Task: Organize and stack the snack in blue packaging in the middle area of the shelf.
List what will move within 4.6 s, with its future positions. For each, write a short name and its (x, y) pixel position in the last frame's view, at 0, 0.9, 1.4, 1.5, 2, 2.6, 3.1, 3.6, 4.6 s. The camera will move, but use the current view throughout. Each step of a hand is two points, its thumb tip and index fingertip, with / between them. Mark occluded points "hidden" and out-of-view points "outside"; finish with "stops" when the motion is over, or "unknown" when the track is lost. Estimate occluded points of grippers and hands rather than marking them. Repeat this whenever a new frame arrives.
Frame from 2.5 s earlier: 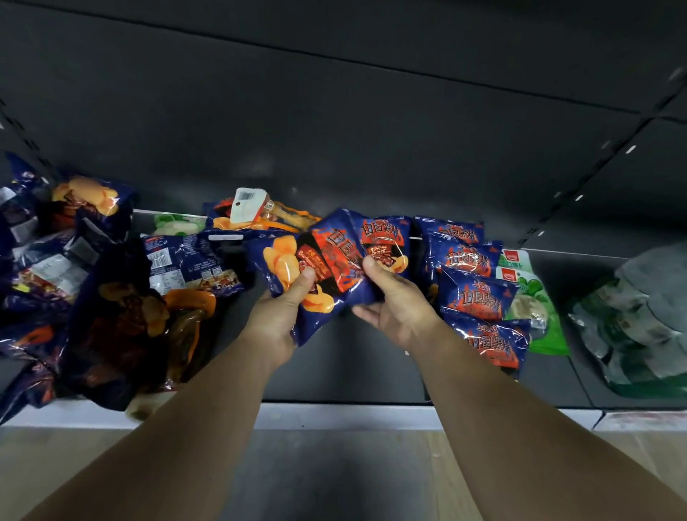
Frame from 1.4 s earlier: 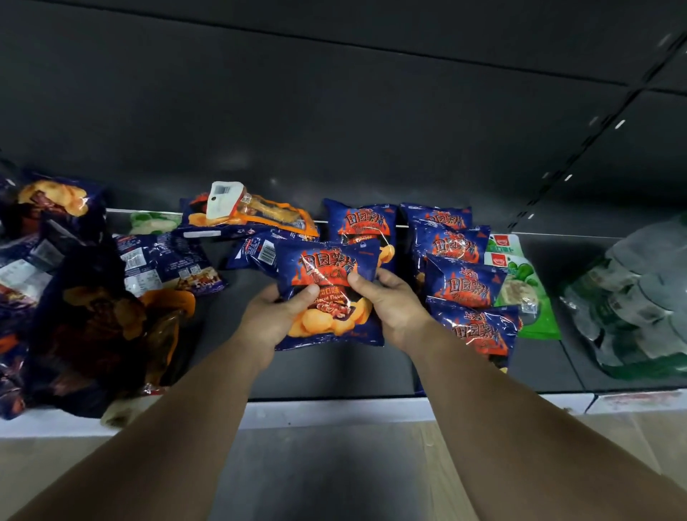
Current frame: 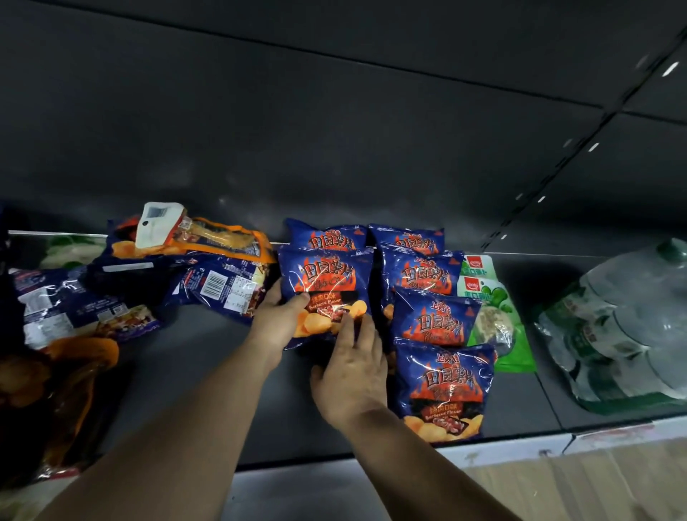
blue chip bag: (220, 286) (220, 286) (216, 285) (216, 286) (208, 281) (201, 315) (204, 366) (257, 399) (288, 340)
left hand: (306, 291)/(299, 273) (264, 291)/(248, 275) (194, 302)/(205, 272) (188, 301)/(197, 271) (188, 297)/(197, 272) (164, 277)/(181, 275) (157, 262)/(144, 314) (264, 359)/(258, 279) (280, 358)/(270, 350)
right hand: (319, 357)/(350, 303) (287, 368)/(303, 323) (262, 362)/(266, 323) (262, 363)/(269, 324) (252, 368)/(262, 329) (201, 349)/(265, 261) (246, 318)/(252, 322) (262, 346)/(266, 346) (297, 351)/(304, 341)

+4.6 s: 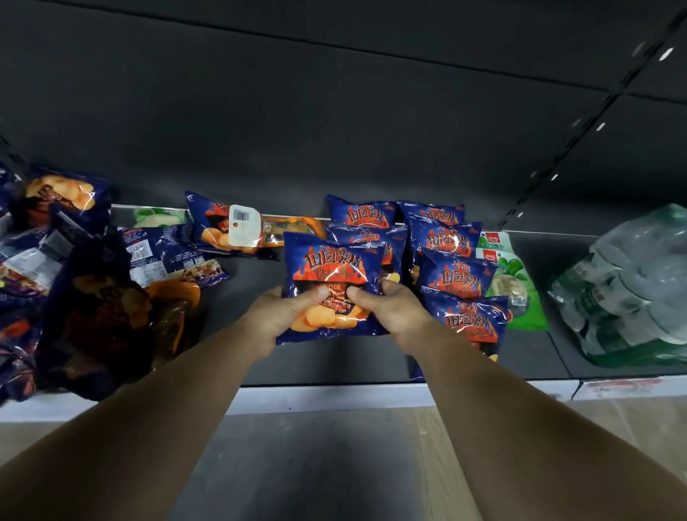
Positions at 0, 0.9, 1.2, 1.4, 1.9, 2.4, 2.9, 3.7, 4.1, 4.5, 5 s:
blue chip bag: (334, 286) (367, 294) (369, 298) (374, 301) (375, 311) stops
blue chip bag: (216, 224) (216, 224) (216, 224) (216, 224) (216, 224) (216, 224) (216, 224) (216, 224) (216, 224) (209, 228) (238, 227)
orange and clear snack pouch: (276, 229) (276, 229) (276, 229) (276, 229) (275, 225) (278, 234) (264, 251) (80, 211) (106, 207) stops
left hand: (331, 292)/(321, 290) (359, 317)/(340, 304) (362, 317)/(342, 304) (343, 308)/(332, 308) (255, 242)/(247, 221) (254, 265)/(263, 225) (234, 270)/(239, 241) (110, 236)/(55, 225) (197, 221)/(193, 215) (228, 246)/(230, 238) (207, 224)/(211, 219)
right hand: (343, 291)/(348, 285) (376, 314)/(408, 272) (368, 305)/(390, 264) (354, 301)/(357, 269) (307, 304)/(304, 274) (286, 304)/(284, 275) (249, 283)/(257, 248) (234, 297)/(250, 264) (245, 300)/(261, 268) (264, 300)/(278, 270) (286, 228)/(317, 195)

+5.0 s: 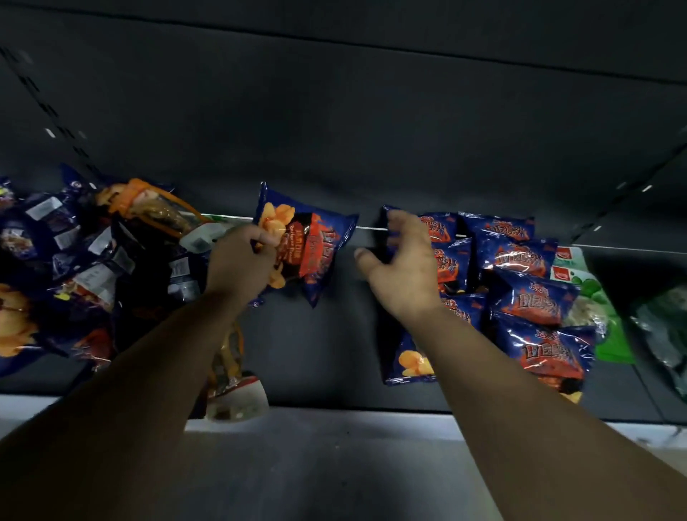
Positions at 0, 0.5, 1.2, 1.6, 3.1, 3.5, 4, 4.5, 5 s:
blue chip bag: (302, 243) (360, 249) (384, 303) (433, 343) (433, 362) (434, 364) (435, 367) (433, 375) (450, 362)
left hand: (270, 240)/(275, 234) (326, 279)/(335, 256) (360, 287)/(333, 236) (439, 349)/(426, 323) (446, 365)/(419, 341) (448, 355)/(423, 345) (446, 343)/(422, 331) (427, 312)/(393, 312) (307, 320)/(303, 334)
right hand: (354, 248)/(385, 211) (376, 255)/(398, 256) (415, 313)/(426, 288) (468, 339)/(484, 297) (472, 360)/(478, 312) (457, 358)/(480, 313) (465, 364)/(478, 323) (435, 327)/(452, 299) (321, 330)/(335, 320)

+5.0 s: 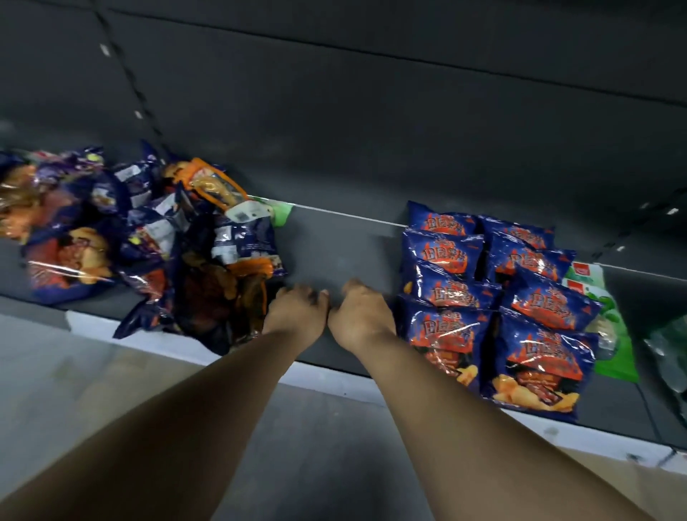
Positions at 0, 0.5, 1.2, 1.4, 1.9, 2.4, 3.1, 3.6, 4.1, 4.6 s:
blue chip bag: (206, 301) (206, 301) (190, 284) (190, 281) (189, 270) (183, 264) (223, 224) (270, 230) (309, 252) (307, 271)
orange and clear snack pouch: (250, 295) (250, 295) (243, 308) (244, 306) (251, 321) stops
left hand: (320, 287)/(316, 301) (267, 292)/(262, 280) (214, 288)/(224, 276) (219, 317)/(228, 273) (207, 281)/(221, 274) (192, 285)/(217, 267) (226, 206)/(232, 205) (260, 210)/(271, 211) (282, 221)/(268, 228) (291, 243)/(277, 252)
right hand: (330, 294)/(344, 290) (285, 305)/(295, 301) (243, 299)/(259, 290) (244, 299)/(271, 289) (257, 272)/(289, 260) (243, 277)/(264, 265) (297, 196)/(284, 225) (298, 205)/(289, 231) (304, 248)/(309, 244) (325, 248)/(334, 257)

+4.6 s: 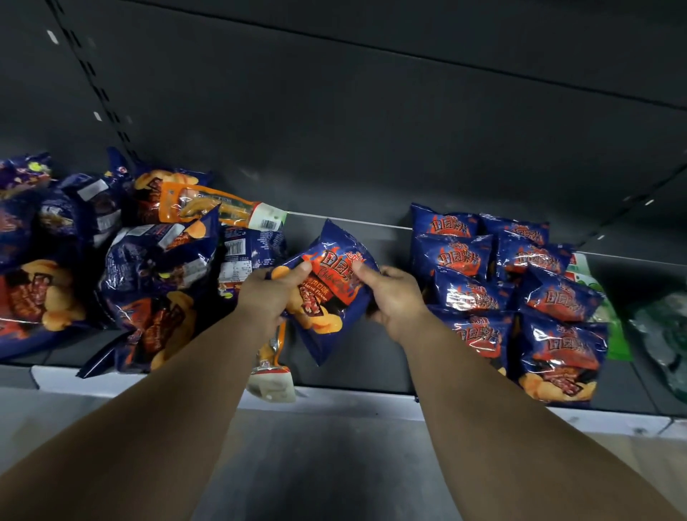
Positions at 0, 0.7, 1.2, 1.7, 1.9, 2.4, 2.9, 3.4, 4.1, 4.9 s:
blue chip bag: (326, 289) (345, 276) (327, 294) (331, 292) (337, 294) (340, 300) (331, 293) (345, 263) (357, 236) (379, 223)
left hand: (309, 260)/(290, 270) (311, 264)/(302, 276) (305, 250)/(305, 260) (314, 244)/(306, 246) (290, 247)/(299, 256) (294, 249)/(298, 250) (278, 240)/(289, 252) (322, 282)/(317, 282) (315, 250)/(319, 255) (346, 237)/(344, 244)
right hand: (348, 264)/(358, 273) (381, 241)/(370, 256) (360, 246)/(343, 267) (372, 246)/(364, 260) (379, 244)/(371, 267) (386, 248)/(376, 272) (341, 278)/(351, 276) (363, 249)/(366, 257) (358, 294)/(400, 292) (346, 333)/(362, 300)

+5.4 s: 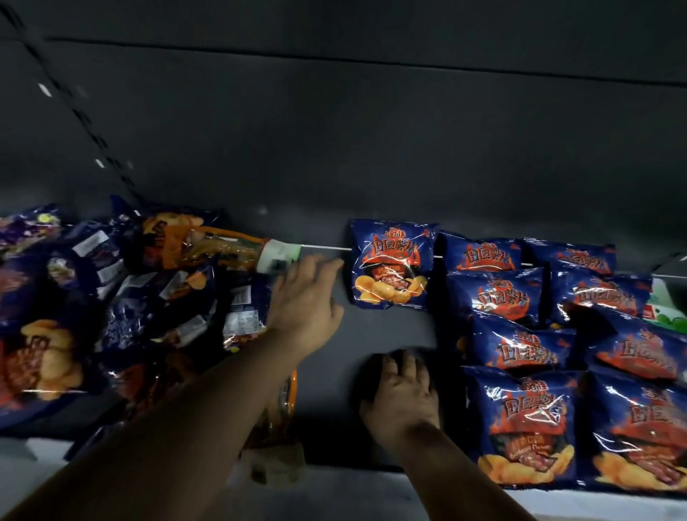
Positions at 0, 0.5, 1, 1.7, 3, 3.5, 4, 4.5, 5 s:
blue chip bag: (247, 309) (273, 309) (282, 294) (320, 334) (367, 331) (379, 312) (396, 296) (397, 302) (395, 307)
orange and clear snack pouch: (277, 410) (277, 410) (272, 403) (264, 398) stops
left hand: (338, 298)/(335, 250) (288, 314)/(293, 291) (256, 298)/(276, 279) (290, 293)/(308, 290) (329, 271)/(297, 256) (369, 332)/(361, 323) (374, 317)/(374, 297) (376, 321)/(360, 294) (287, 354)/(287, 326)
right hand: (366, 389)/(387, 347) (339, 380)/(366, 338) (310, 418)/(319, 378) (345, 323)/(333, 324) (381, 323)/(374, 342) (382, 323)/(369, 336) (397, 326)/(388, 330) (398, 330)/(386, 339) (350, 356)/(345, 363)

